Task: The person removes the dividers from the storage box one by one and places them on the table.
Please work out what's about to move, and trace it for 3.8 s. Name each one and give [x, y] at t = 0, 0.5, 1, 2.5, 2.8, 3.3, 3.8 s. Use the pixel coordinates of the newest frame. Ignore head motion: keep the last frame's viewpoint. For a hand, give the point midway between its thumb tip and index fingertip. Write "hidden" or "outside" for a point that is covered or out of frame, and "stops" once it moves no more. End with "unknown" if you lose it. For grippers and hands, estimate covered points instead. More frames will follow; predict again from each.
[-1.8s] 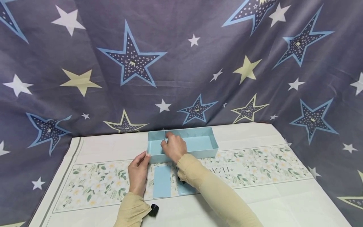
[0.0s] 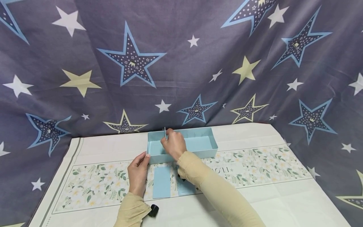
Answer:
light blue plastic divider: [165, 137] [165, 136] [166, 137] [174, 137] [176, 140] [181, 145] [184, 147]
right hand: [161, 135] [162, 134] [162, 132] [174, 131] [176, 134] [180, 139] [185, 141]

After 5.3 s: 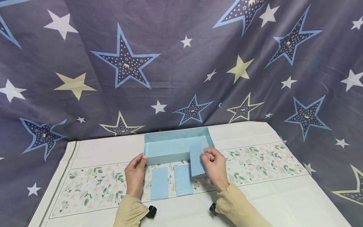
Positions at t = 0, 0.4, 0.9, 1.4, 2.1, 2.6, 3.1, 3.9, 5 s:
light blue plastic divider: [197, 160] [200, 164] [203, 170] [203, 174] [202, 176] stops
right hand: [198, 152] [201, 157] [203, 163] [201, 166] [201, 167] [203, 171] [206, 172] stops

